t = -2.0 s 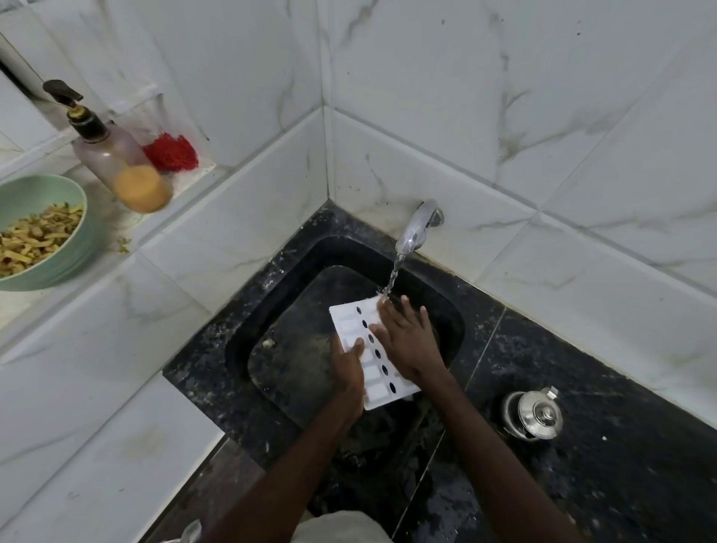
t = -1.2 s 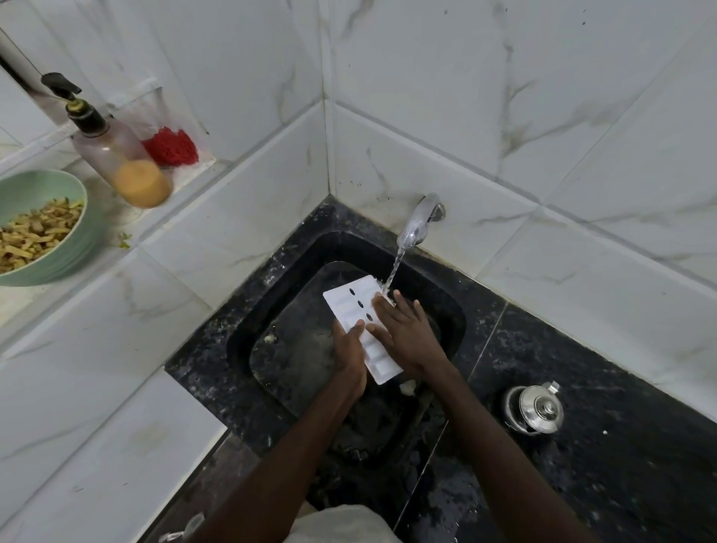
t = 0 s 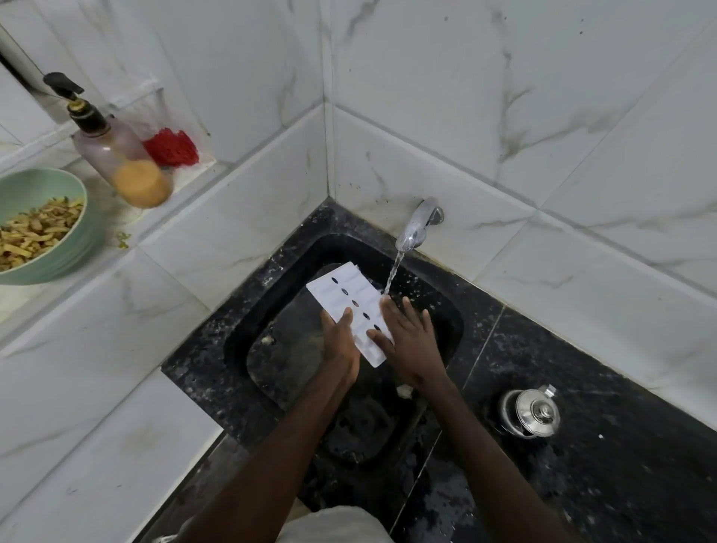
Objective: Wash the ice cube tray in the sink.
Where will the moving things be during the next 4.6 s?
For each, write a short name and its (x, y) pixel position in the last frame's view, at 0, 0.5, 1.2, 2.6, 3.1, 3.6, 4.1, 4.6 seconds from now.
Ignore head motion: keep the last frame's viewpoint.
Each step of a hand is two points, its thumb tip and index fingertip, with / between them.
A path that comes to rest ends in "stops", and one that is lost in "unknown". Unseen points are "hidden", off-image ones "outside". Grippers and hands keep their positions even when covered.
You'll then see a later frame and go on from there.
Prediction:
white ice cube tray: (356, 311) (353, 311) (333, 302) (359, 343) (369, 349) (373, 346) (368, 332) (363, 330)
left hand: (350, 314)/(339, 303) (345, 313)/(333, 306) (331, 309)/(316, 304) (365, 310)/(353, 315) (361, 317)/(354, 317) (357, 313)/(350, 308) (350, 308)/(343, 301) (341, 308)/(333, 301)
right hand: (373, 330)/(384, 299) (379, 335)/(390, 307) (387, 318)/(392, 311) (383, 302)/(385, 292) (384, 308)/(388, 297) (371, 311)/(376, 288) (368, 323)/(371, 301) (376, 326)/(383, 300)

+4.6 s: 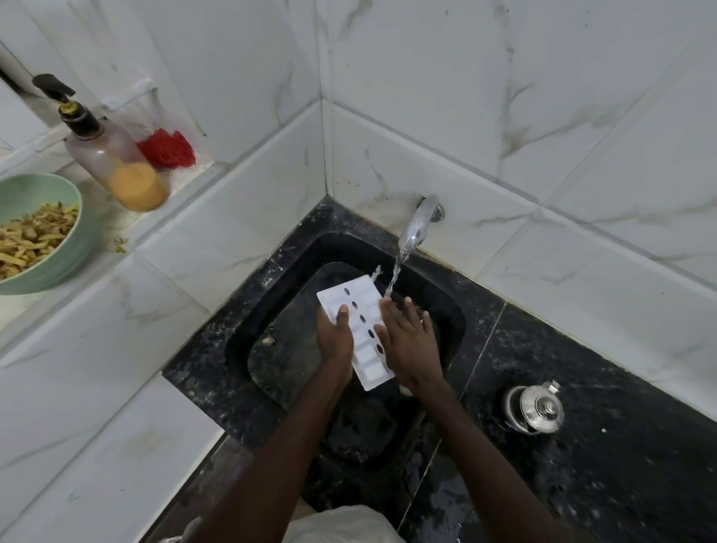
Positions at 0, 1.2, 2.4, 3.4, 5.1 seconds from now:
white ice cube tray: (365, 330) (355, 310) (354, 314) (362, 347) (375, 383)
left hand: (343, 308)/(335, 302) (335, 300)/(319, 298) (328, 306)/(324, 303) (339, 329)/(337, 329) (345, 349)/(363, 356)
right hand: (379, 326)/(385, 300) (379, 327)/(384, 304) (404, 313)/(397, 302) (408, 254)/(417, 246) (394, 378)/(397, 371)

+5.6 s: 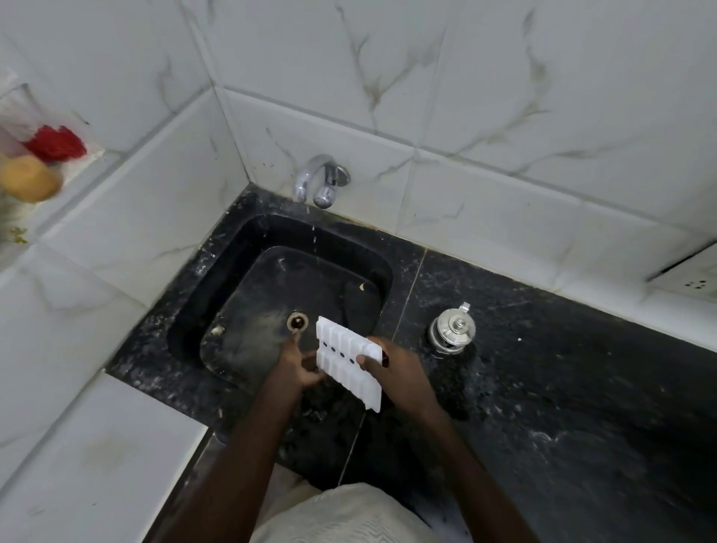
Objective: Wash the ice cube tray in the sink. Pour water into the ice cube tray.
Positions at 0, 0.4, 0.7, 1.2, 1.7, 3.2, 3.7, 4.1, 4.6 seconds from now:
white ice cube tray: (348, 360) (354, 369) (379, 376) (429, 391) (423, 399) stops
small lidded steel pot: (451, 331) (451, 331) (451, 331) (451, 331) (451, 331) (485, 361) stops
left hand: (308, 325)/(329, 346) (313, 338)/(330, 353) (341, 356)/(349, 364) (387, 404)/(385, 389) (381, 434)/(365, 384) (377, 473)/(359, 403) stops
right hand: (361, 354)/(362, 340) (367, 371)/(366, 350) (413, 421)/(402, 398) (490, 454)/(466, 427) (473, 434)/(466, 417) (506, 354)/(506, 350) (507, 356)/(509, 353) (500, 357)/(505, 350) (499, 359)/(505, 350)

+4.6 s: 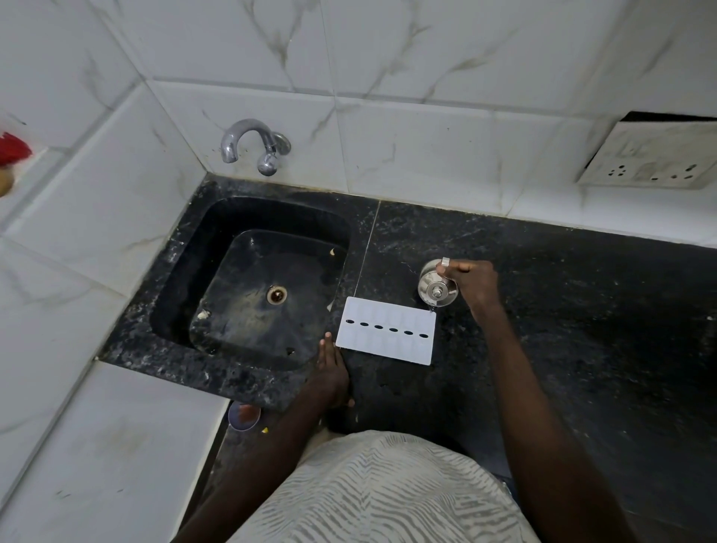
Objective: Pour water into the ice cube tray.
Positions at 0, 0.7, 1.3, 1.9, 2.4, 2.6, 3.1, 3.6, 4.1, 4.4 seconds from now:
small lidded steel pot: (438, 283) (438, 281) (435, 281) (420, 279) (418, 279) (419, 279) (409, 278) (403, 274) stops
right hand: (441, 273)/(448, 265) (440, 272)/(446, 265) (441, 266)/(445, 263) (422, 269)/(427, 264) (418, 269)/(425, 263) (421, 268)/(426, 263) (413, 265)/(417, 262) (405, 264)/(410, 259) stops

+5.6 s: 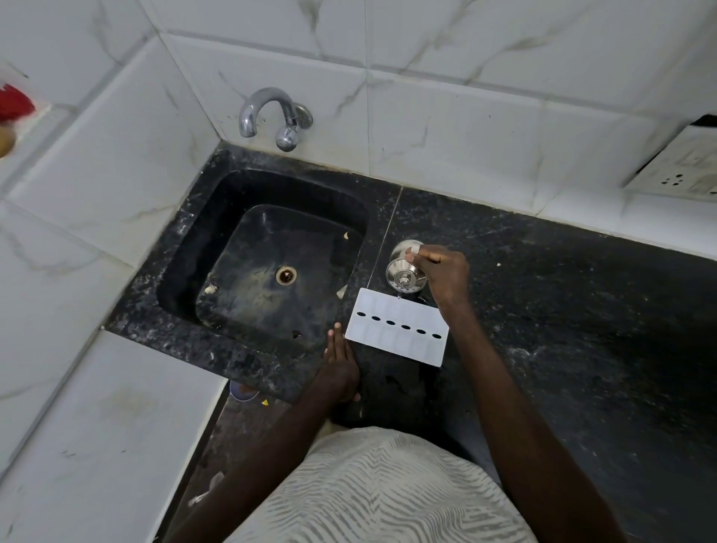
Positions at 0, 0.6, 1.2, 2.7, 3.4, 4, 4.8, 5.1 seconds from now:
small lidded steel pot: (407, 268) (398, 268) (395, 261) (372, 258) (406, 280) (455, 315) stops
right hand: (409, 261)/(415, 253) (405, 255)/(409, 250) (396, 254)/(402, 246) (373, 250)/(377, 243) (415, 265)/(417, 265) (459, 306)/(464, 300) stops

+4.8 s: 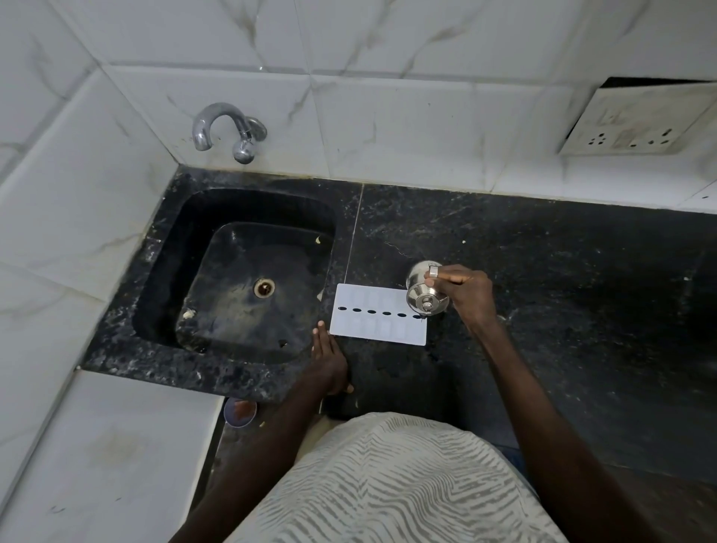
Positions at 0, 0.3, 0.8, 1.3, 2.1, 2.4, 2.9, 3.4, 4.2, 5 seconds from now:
small lidded steel pot: (428, 289) (428, 288) (412, 289) (414, 285) (400, 281) (393, 281) (392, 281) (378, 282) (369, 282) (351, 280)
right hand: (428, 285)/(430, 274) (430, 282)/(432, 273) (415, 283)/(418, 275) (417, 282)/(419, 272) (400, 273)/(403, 265) (393, 279)/(394, 265) (394, 278)/(395, 267) (378, 274)/(379, 265) (370, 275)/(370, 266) (349, 278)/(350, 273)

